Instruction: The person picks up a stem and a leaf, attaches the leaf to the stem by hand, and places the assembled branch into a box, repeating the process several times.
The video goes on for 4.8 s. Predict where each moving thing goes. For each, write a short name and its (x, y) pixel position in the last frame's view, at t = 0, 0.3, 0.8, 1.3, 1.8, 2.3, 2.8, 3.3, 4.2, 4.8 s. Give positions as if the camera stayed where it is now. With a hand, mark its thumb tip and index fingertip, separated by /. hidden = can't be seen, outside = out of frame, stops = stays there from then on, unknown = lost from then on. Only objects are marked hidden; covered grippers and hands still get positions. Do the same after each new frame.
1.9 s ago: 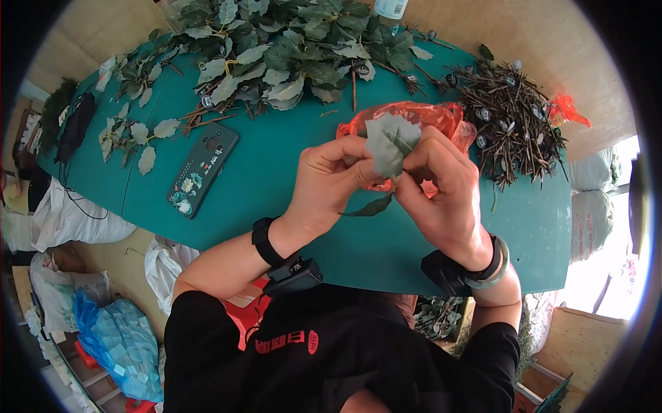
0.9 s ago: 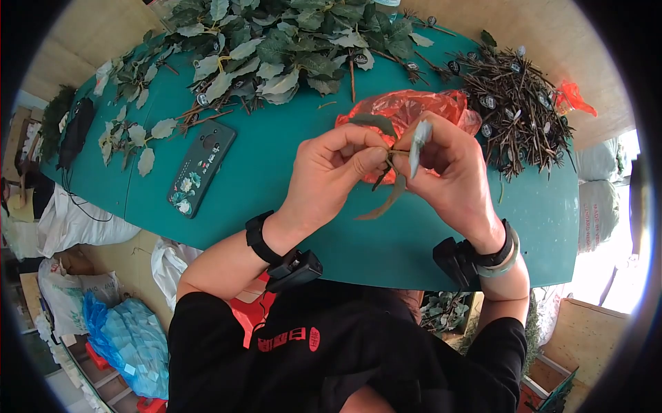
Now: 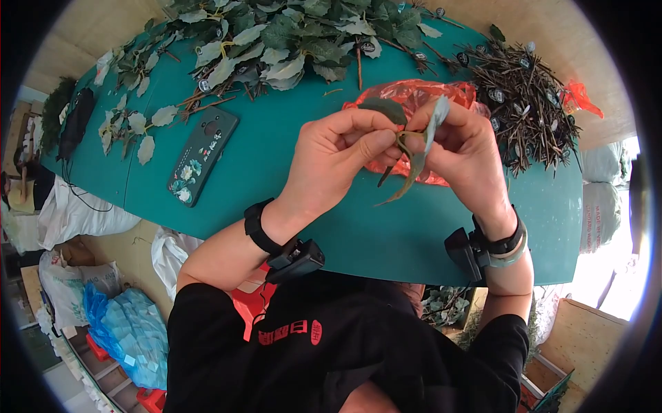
green leaf sprig on a tagged brown stem: (408, 139) (410, 143) (399, 133) (340, 86) (478, 46) (592, 290) (503, 342) (464, 301) hidden hidden
left hand: (385, 134)/(394, 127) (389, 137)/(398, 130) (376, 127)/(388, 123) (320, 91)/(343, 78) (356, 99)/(371, 83) (379, 123)/(388, 98) (419, 177)/(424, 133) (416, 172)/(419, 125) (417, 187)/(430, 149) (419, 202)/(443, 171)
right hand: (408, 142)/(412, 132) (405, 146)/(412, 137) (404, 139)/(402, 114) (377, 175)/(373, 158) (442, 109)/(438, 119) (552, 282)/(546, 276) (481, 346)/(477, 342) (457, 308)/(457, 306) (543, 304)/(537, 300) (531, 127)/(530, 114)

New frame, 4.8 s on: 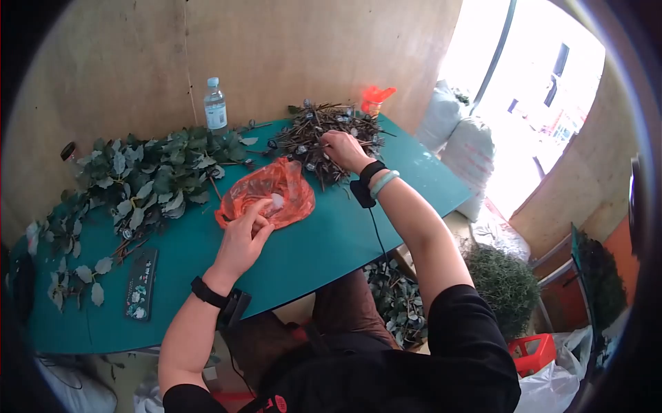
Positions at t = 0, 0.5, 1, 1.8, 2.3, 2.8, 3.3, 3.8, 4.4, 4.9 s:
brown stem with round tag: hidden (318, 179) (284, 209) (283, 211) (286, 215) (327, 215) (300, 209) (301, 205) (318, 222) (315, 258)
green three-leaf sprig: hidden hidden hidden hidden hidden hidden hidden hidden (153, 185) (177, 218)
left hand: (270, 224)/(269, 199) (270, 221)/(273, 212) (286, 237)/(289, 245) (284, 235)/(286, 238) (288, 241)/(289, 240) (140, 194)/(138, 193) (133, 201)/(127, 202) (127, 194)/(124, 195) (141, 179)/(141, 174) (164, 210)/(168, 207)
right hand: (328, 147)/(323, 140) (323, 174)/(313, 177) (285, 206)/(280, 192) (291, 195)/(290, 194) (286, 199)/(290, 198) (320, 205)/(324, 201) (288, 198)/(291, 195) (289, 194)/(293, 192) (307, 205)/(309, 206) (312, 248)/(312, 246)

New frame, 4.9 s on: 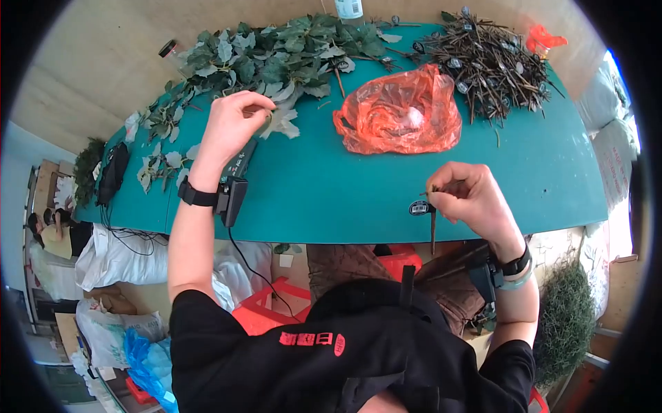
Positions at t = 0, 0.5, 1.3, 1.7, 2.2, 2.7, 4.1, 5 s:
brown stem with round tag: (432, 215) (420, 216) (397, 219) (398, 223) (406, 213) (401, 224) (462, 243) hidden
green three-leaf sprig: (275, 114) (282, 118) (387, 198) (400, 201) (410, 198) (406, 207) (470, 233) hidden
green three-leaf sprig: hidden hidden (307, 130) (307, 130) (307, 130) (307, 130) (307, 130) (291, 102)
left hand: (259, 104)/(265, 101) (277, 111)/(279, 102) (379, 194)/(376, 181) (391, 198)/(386, 187) (394, 206)/(395, 197) (391, 210)/(395, 205) (367, 176)/(370, 163) (270, 114)/(270, 113)
right hand: (434, 201)/(436, 198) (421, 199)/(425, 196) (405, 207)/(408, 204) (405, 208)/(416, 207) (408, 209)/(419, 209) (410, 217)/(414, 214) (469, 245)/(475, 221) (560, 232)/(566, 215)

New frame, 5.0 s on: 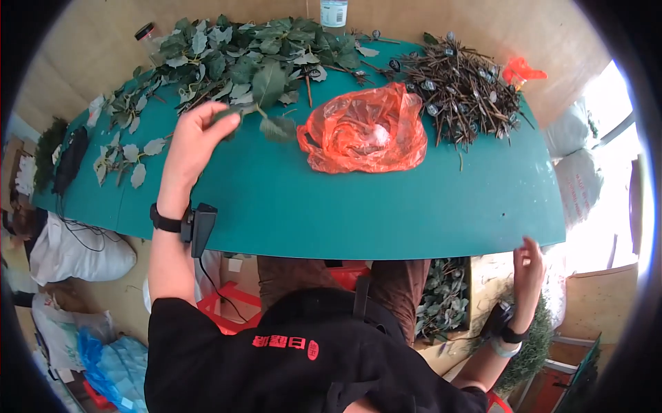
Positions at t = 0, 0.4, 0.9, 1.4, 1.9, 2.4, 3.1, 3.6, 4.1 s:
green three-leaf sprig: (259, 106) (243, 69) (247, 65) (279, 127) (281, 126) (281, 126) (281, 126) (281, 126) (278, 118)
brown stem with round tag: hidden hidden hidden (343, 45) (299, 161) (366, 199) (394, 216) (410, 160) (402, 156)
left hand: (236, 118)/(236, 116) (221, 83)/(226, 81) (223, 88)/(227, 86) (253, 128)/(250, 114) (301, 178)/(319, 175) (356, 219)/(362, 224) (354, 208)/(359, 195) (265, 123)/(266, 112) (261, 126)/(256, 121)
right hand: (517, 253)/(524, 238) (334, 101)/(326, 92) (320, 80)/(315, 68) (371, 43)/(367, 35) (326, 198)/(317, 172) (371, 214)/(363, 177) (405, 195)/(408, 193) (400, 141)/(403, 136) (389, 136)/(392, 133)

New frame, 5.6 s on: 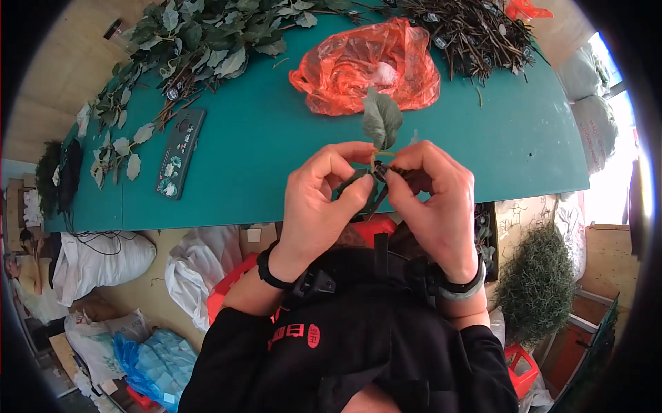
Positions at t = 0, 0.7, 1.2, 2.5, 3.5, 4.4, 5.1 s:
green three-leaf sprig: (375, 151) (388, 158) (389, 163) (388, 178) (317, 157) (527, 193) hidden
brown stem with round tag: (381, 186) (382, 181) (385, 187) (385, 191) (338, 181) (518, 203) hidden
left hand: (367, 182)/(351, 187) (379, 194)/(361, 197) (378, 202)/(366, 203) (374, 180)/(374, 174) (307, 165)/(322, 157) (263, 97)/(263, 80) (234, 19)/(231, 16)
right hand: (397, 174)/(401, 170) (396, 172)/(403, 170) (395, 179)/(404, 178) (395, 193)/(406, 188) (376, 197)/(376, 168) (483, 216)/(483, 214) (470, 260)/(481, 251)

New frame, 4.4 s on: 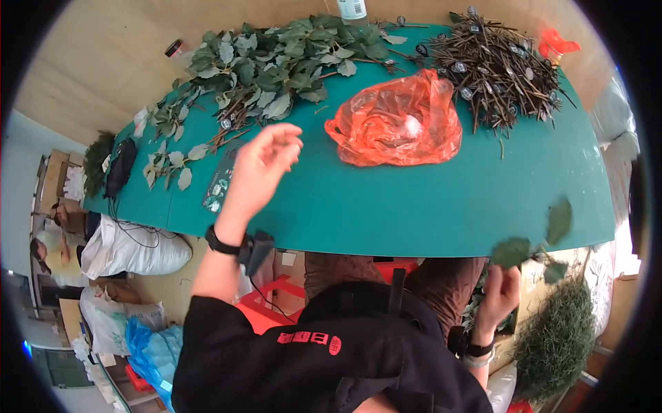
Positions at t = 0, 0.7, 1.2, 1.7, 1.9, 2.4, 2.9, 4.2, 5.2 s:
green three-leaf sprig: hidden hidden (249, 37) (294, 166) (294, 189) (303, 199) stops
brown stem with round tag: hidden hidden hidden hidden hidden (506, 111) (508, 143) (415, 119) (419, 122)
left hand: (296, 148)/(298, 132) (277, 73)/(274, 69) (225, 36)/(225, 42) (251, 180)/(262, 174) (253, 200)/(266, 196) (240, 208)/(249, 201) (286, 207)/(295, 211) (284, 218)/(289, 220) (285, 220)/(290, 220)
right hand: (490, 269)/(491, 267) (486, 310)/(498, 303) (505, 303)/(518, 292) (550, 215)/(548, 201) (526, 145)/(525, 133) (514, 109)/(524, 119) (534, 175)/(537, 190) (442, 138)/(454, 140) (448, 139)/(460, 139)

